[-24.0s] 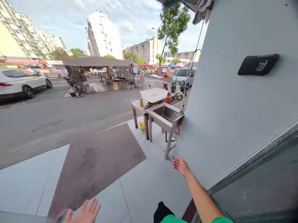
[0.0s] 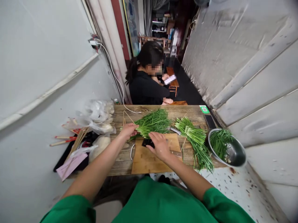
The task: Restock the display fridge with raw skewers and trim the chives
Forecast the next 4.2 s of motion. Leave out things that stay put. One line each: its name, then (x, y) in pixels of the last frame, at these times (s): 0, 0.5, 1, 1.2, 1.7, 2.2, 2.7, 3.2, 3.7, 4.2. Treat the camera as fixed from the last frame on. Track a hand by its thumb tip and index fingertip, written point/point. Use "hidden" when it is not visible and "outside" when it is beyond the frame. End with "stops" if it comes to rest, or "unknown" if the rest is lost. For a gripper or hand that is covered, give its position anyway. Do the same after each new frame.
skewer of green chives: (150, 124) (154, 122) (157, 135) (155, 147) (124, 160) (118, 154) (159, 146) (120, 158) (146, 149) (146, 147)
dark-bladed cleaver: (147, 143) (147, 143) (147, 143) (147, 143) (147, 143) (147, 143) (162, 145) (166, 151) (181, 149) (174, 146)
left hand: (139, 126)/(137, 127) (148, 123)/(147, 125) (130, 124)/(131, 114) (118, 141)/(124, 131) unknown
right hand: (148, 146)/(149, 135) (154, 133)/(152, 130) (165, 124)/(162, 120) (163, 133)/(158, 130) (120, 152)/(114, 153) (150, 142)/(147, 138) (174, 155)/(169, 148) (185, 167)/(180, 155) (193, 167)/(190, 164) (181, 162)/(180, 155)

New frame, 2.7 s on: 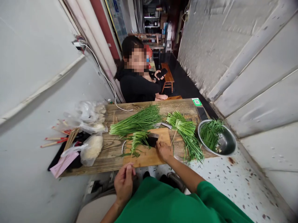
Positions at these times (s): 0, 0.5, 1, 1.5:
skewer of green chives: (138, 140) (93, 153) (132, 145) (134, 143)
dark-bladed cleaver: (152, 140) (154, 146) (168, 142) (163, 140)
left hand: (130, 167)/(133, 165) (87, 190)/(88, 188) (152, 152)/(154, 155) (155, 143)/(156, 138)
right hand: (161, 148)/(157, 143) (169, 159)/(165, 148) (175, 158)/(174, 156) (167, 154)/(167, 148)

